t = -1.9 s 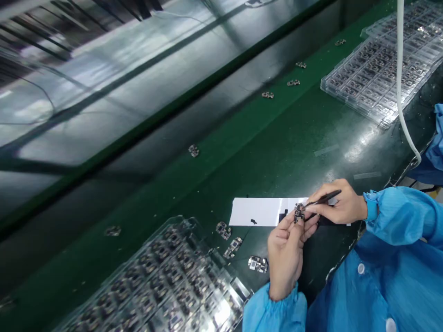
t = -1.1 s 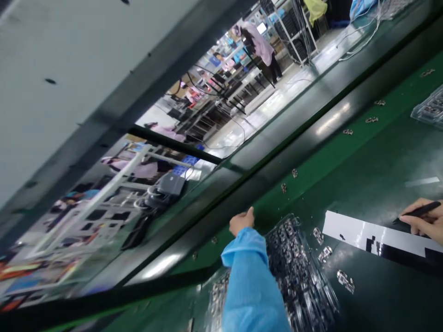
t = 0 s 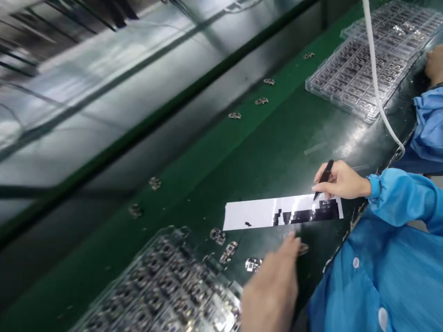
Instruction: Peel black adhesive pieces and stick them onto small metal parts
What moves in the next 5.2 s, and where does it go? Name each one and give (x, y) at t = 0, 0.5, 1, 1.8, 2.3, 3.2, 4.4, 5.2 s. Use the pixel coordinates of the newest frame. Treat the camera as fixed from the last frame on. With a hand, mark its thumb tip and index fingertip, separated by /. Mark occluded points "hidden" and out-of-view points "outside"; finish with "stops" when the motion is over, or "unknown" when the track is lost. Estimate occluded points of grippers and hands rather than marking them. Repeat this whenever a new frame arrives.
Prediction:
black tweezers: (323, 179) (327, 179) (326, 180) (330, 177) (316, 179) (308, 187) (307, 165) (252, 133)
small metal circuit part: (302, 248) hidden hidden hidden (294, 212) (299, 214) (152, 199) hidden
small metal circuit part: (235, 115) (235, 115) (235, 115) (235, 115) (235, 115) (235, 115) (235, 115) (118, 167)
small metal circuit part: (262, 101) (262, 101) (262, 101) (262, 101) (262, 101) (262, 101) (262, 101) (238, 109)
left hand: (290, 263)/(297, 243) (320, 232)/(325, 227) (319, 233)/(325, 226) (320, 233)/(327, 227) (303, 219)/(300, 213) (300, 216)/(303, 216) (46, 253)/(52, 259) (162, 172)/(156, 183)
right hand: (308, 192)/(315, 183) (315, 196)/(322, 187) (314, 197)/(323, 188) (316, 192)/(323, 185) (304, 186)/(312, 182) (292, 200)/(301, 194) (299, 175)/(303, 179) (179, 155)/(183, 153)

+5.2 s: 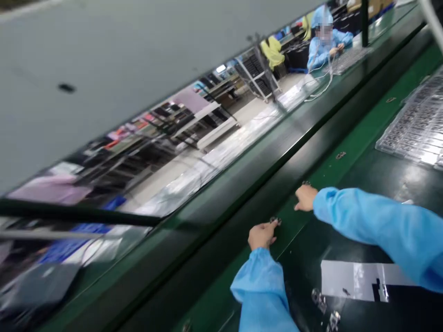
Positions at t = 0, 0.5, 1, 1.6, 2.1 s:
black tweezers: (349, 192) (320, 176) (384, 194) outside outside
small metal circuit part: (275, 221) (336, 211) (441, 193) hidden hidden
small metal circuit part: (348, 183) (336, 177) hidden hidden hidden
right hand: (294, 208)/(298, 207) (325, 188)/(325, 188) (383, 203)/(389, 202) outside outside

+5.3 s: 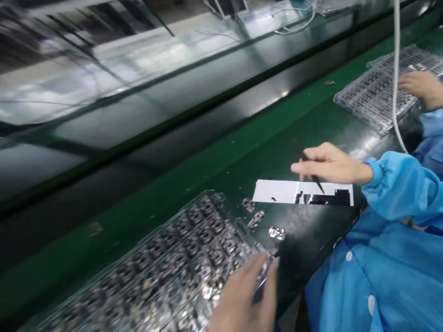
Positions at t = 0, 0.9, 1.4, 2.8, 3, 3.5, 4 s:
black tweezers: (313, 173) (347, 167) (347, 167) (345, 168) (346, 168) (345, 167) (346, 163)
right hand: (290, 174)/(304, 185) (338, 176)/(342, 174) (337, 176)/(341, 174) (335, 176)/(340, 175) (335, 176)/(340, 175) (334, 174)/(339, 174) (340, 163)/(343, 170)

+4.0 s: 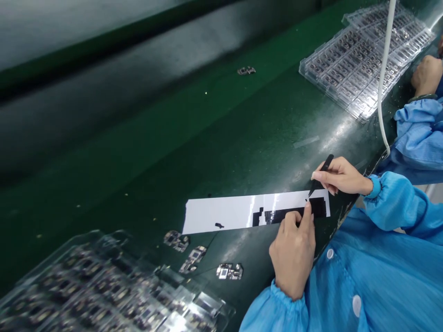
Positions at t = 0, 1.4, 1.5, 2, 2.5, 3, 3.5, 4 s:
black tweezers: (320, 175) (317, 177) (317, 177) (316, 177) (290, 144) (274, 131) (290, 123) (298, 137)
small metal circuit part: (246, 70) (246, 70) (246, 70) (246, 70) (246, 70) (253, 105) (260, 142) (269, 184)
left hand: (307, 219)/(307, 204) (312, 215)/(307, 204) (312, 215)/(307, 204) (311, 215)/(307, 203) (249, 197)/(248, 190) (192, 84)/(189, 95) unknown
right hand: (311, 177)/(317, 183) (306, 188)/(312, 183) (307, 189)/(312, 183) (305, 186)/(311, 182) (279, 146)/(287, 151) (266, 123)/(270, 140) (266, 131)/(271, 136) (286, 136)/(286, 145)

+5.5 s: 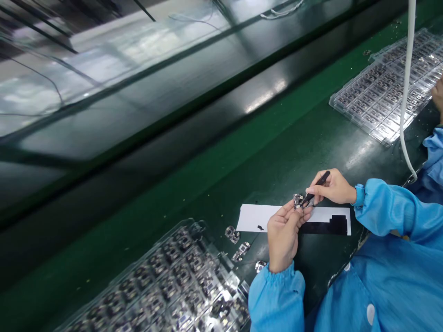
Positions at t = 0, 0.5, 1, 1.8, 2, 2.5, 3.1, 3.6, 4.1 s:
black tweezers: (316, 188) (316, 188) (320, 163) (331, 172) (345, 194) (345, 197) (345, 197) (344, 198) (341, 187)
small metal circuit part: (299, 201) (295, 203) (227, 164) (219, 165) stops
left hand: (304, 206)/(299, 199) (302, 206)/(298, 200) (236, 170)/(232, 165) (330, 251)/(333, 241) (337, 240)/(335, 225) (337, 235)/(332, 219) (336, 235)/(332, 220) (337, 235)/(333, 218) (308, 255)/(305, 245)
right hand: (304, 193)/(310, 192) (307, 191)/(309, 191) (310, 163)/(313, 164) (322, 178)/(323, 176) (337, 202)/(338, 197) (336, 206)/(338, 201) (337, 206)/(339, 201) (337, 206)/(339, 201) (331, 192)/(333, 194)

